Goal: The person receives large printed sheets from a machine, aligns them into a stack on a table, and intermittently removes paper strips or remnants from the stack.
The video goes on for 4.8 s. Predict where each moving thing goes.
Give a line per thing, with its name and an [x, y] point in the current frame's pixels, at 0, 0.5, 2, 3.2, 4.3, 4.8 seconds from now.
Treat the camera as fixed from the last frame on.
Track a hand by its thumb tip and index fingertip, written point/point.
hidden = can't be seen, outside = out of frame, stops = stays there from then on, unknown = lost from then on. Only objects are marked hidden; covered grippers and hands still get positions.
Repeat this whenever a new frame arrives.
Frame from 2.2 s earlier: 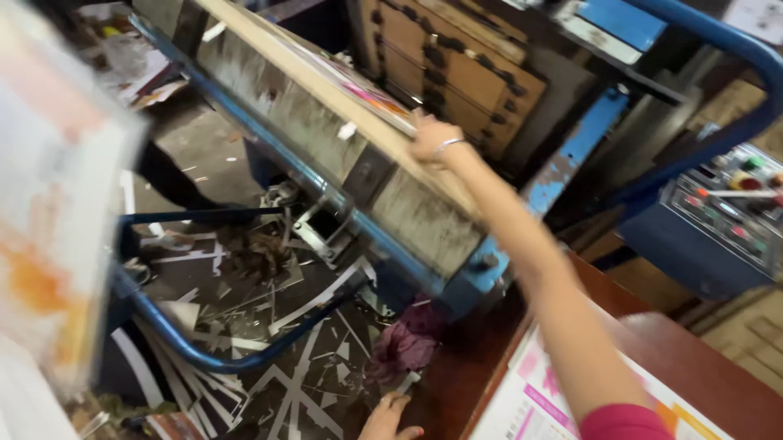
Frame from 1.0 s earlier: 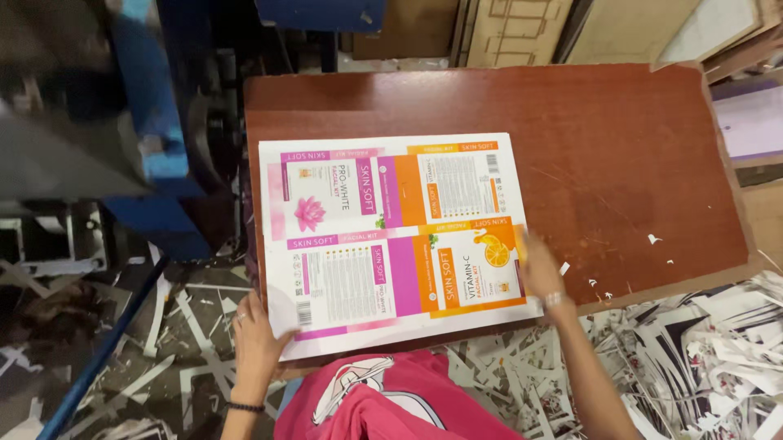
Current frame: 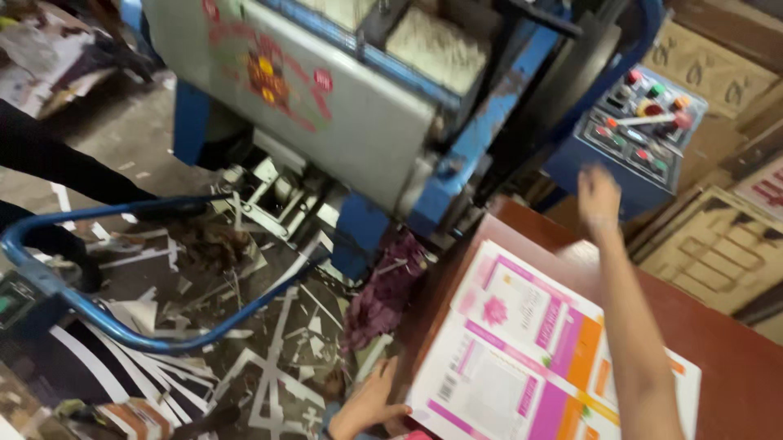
printed carton sheet: hidden [292, 72] [559, 411] [552, 392] hidden hidden
printed carton sheet: hidden [116, 122] hidden [353, 237] [564, 413] [558, 411]
left hand: [405, 410]/[391, 359] [389, 365]/[378, 342] [393, 416]/[394, 380] [335, 345]/[360, 336] [396, 421]/[411, 374] [424, 437]/[412, 375]
right hand: [575, 176]/[578, 167] [305, 140]/[303, 139] [677, 391]/[690, 385] [487, 286]/[473, 262] [686, 386]/[693, 382] [613, 283]/[615, 274]

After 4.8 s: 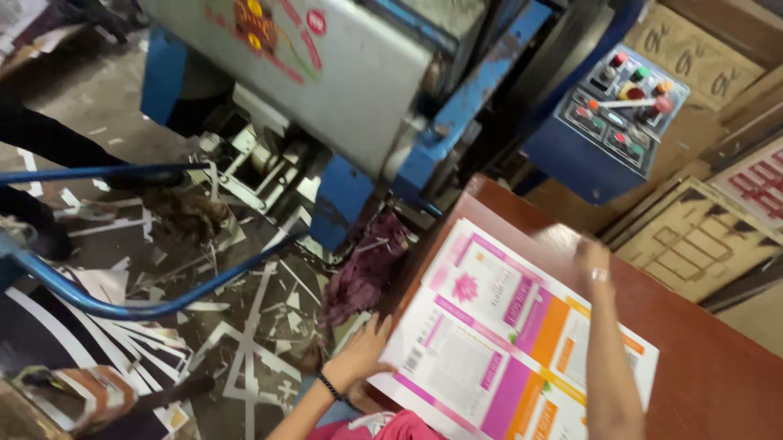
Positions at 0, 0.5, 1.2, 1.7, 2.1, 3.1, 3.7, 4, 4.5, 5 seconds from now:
printed carton sheet: hidden [251, 20] [576, 376] [554, 357] [526, 357] [553, 289] hidden hidden hidden hidden
printed carton sheet: hidden outside outside hidden hidden [305, 52] [550, 361] [547, 370] [537, 363] [533, 343]
left hand: [394, 372]/[385, 317] [377, 330]/[367, 303] [420, 340]/[429, 332] [386, 376]/[410, 321] [371, 363]/[381, 330] [373, 327]/[367, 307] [421, 344]/[420, 334] [407, 359]/[399, 309] [382, 373]/[394, 334] [403, 389]/[393, 326]
right hand: [582, 238]/[584, 230] [298, 79]/[301, 74] outside [652, 403]/[693, 383] [643, 347]/[647, 341] [327, 132]/[330, 133] outside outside [664, 356]/[668, 352] [582, 157]/[578, 155]

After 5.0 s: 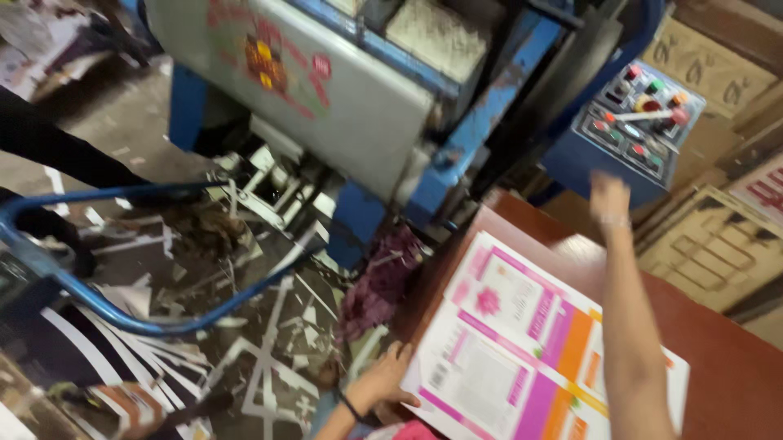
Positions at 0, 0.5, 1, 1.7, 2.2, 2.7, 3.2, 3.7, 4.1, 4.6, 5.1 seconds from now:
printed carton sheet: hidden [318, 74] [553, 318] [600, 384] [570, 394] [545, 343] [545, 343] hidden hidden hidden hidden
printed carton sheet: hidden [103, 109] [103, 109] hidden hidden hidden [327, 204] [603, 396] [598, 388] [565, 385] [567, 360]
left hand: [415, 407]/[404, 343] [387, 356]/[375, 335] [380, 302]/[401, 312] [424, 375]/[417, 349] [416, 374]/[412, 345] [406, 349]/[394, 329] [387, 330]/[396, 322] [459, 355]/[458, 343] [429, 406]/[437, 339] [402, 390]/[406, 355] [421, 394]/[398, 343]
right hand: [587, 175]/[584, 174] [317, 131]/[315, 122] outside/[656, 429] [696, 374]/[736, 370] [704, 375]/[748, 369] [405, 120]/[410, 88] [432, 245]/[422, 230] outside outside/[733, 417] [678, 376]/[703, 367] [472, 122]/[486, 105]

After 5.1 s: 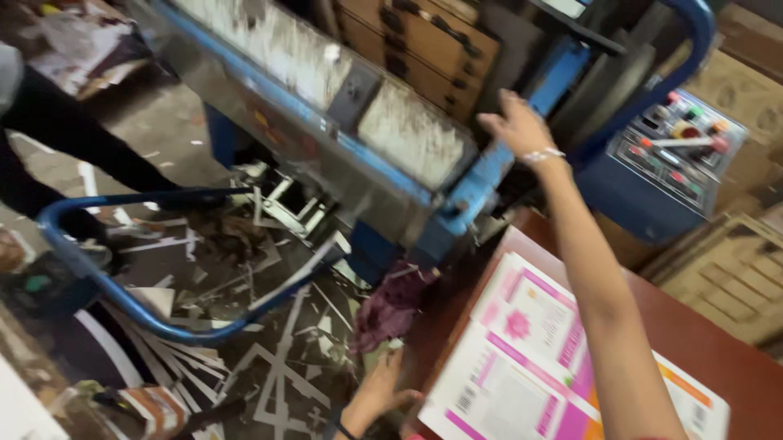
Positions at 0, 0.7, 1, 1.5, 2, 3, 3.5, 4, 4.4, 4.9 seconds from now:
printed carton sheet: hidden [454, 278] [607, 427] [603, 414] [568, 406] [547, 332] hidden hidden hidden hidden
printed carton sheet: hidden [277, 86] [277, 86] hidden hidden [296, 175] [611, 432] [630, 424] [588, 421] [564, 379]
left hand: [419, 399]/[400, 346] [326, 324]/[353, 309] [439, 377]/[441, 371] [428, 419]/[422, 354] [415, 375]/[419, 350] [396, 315]/[399, 310] [447, 364]/[454, 357] [420, 414]/[440, 351] [401, 400]/[408, 364] [421, 432]/[412, 362]
right hand: [489, 131]/[504, 114] [601, 358]/[578, 330] outside outside/[765, 435] [727, 402]/[769, 409] [385, 217]/[379, 208] outside outside [700, 410]/[707, 404] [510, 143]/[528, 124]

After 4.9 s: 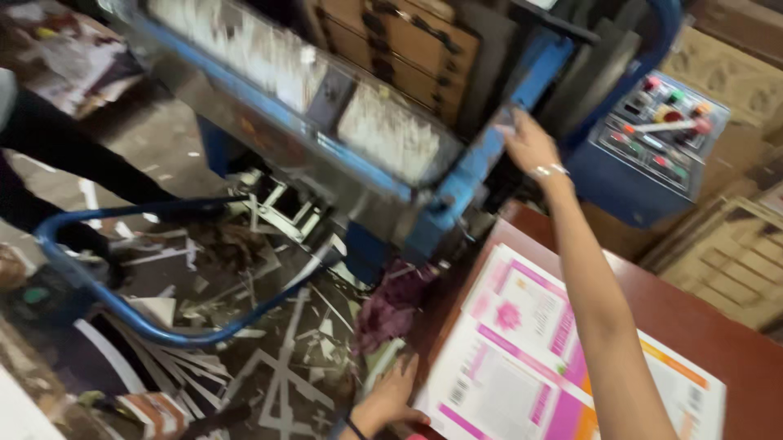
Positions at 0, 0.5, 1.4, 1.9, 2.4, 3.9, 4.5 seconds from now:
printed carton sheet: hidden [370, 158] [594, 389] [572, 394] [547, 375] hidden hidden
printed carton sheet: hidden [248, 113] hidden hidden hidden [636, 410] [576, 384]
left hand: [424, 424]/[412, 356] [389, 360]/[379, 339] [456, 353]/[450, 332] [437, 353]/[431, 330] [433, 359]/[422, 331] [452, 379]/[451, 323] [408, 377]/[409, 350]
right hand: [500, 137]/[516, 120] [360, 201]/[356, 194] outside [729, 374]/[751, 360] [569, 173]/[577, 162] outside [685, 369]/[703, 357]

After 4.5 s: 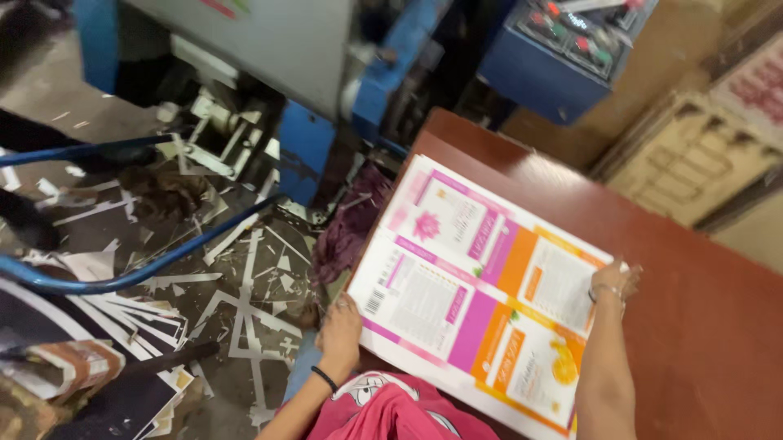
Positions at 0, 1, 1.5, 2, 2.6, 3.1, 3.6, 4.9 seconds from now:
printed carton sheet: [483, 293] [461, 275] hidden hidden hidden hidden hidden hidden
printed carton sheet: hidden [231, 161] [510, 321] [490, 314] [482, 321] [483, 237] [483, 237] hidden
printed carton sheet: hidden [68, 52] hidden hidden hidden [123, 14] [344, 241] [497, 297]
left hand: [343, 316]/[340, 291] [291, 288]/[312, 280] [398, 304]/[394, 291] [382, 277]/[358, 251] [381, 296]/[360, 265] [315, 295]/[305, 289] [271, 292]/[286, 283] [351, 329]/[352, 293]
right hand: [604, 257]/[621, 242] [381, 179]/[365, 157] outside/[574, 428] [614, 321]/[646, 323] [526, 231]/[534, 223] [195, 77]/[193, 58] [504, 297]/[490, 275] [613, 254]/[632, 245]

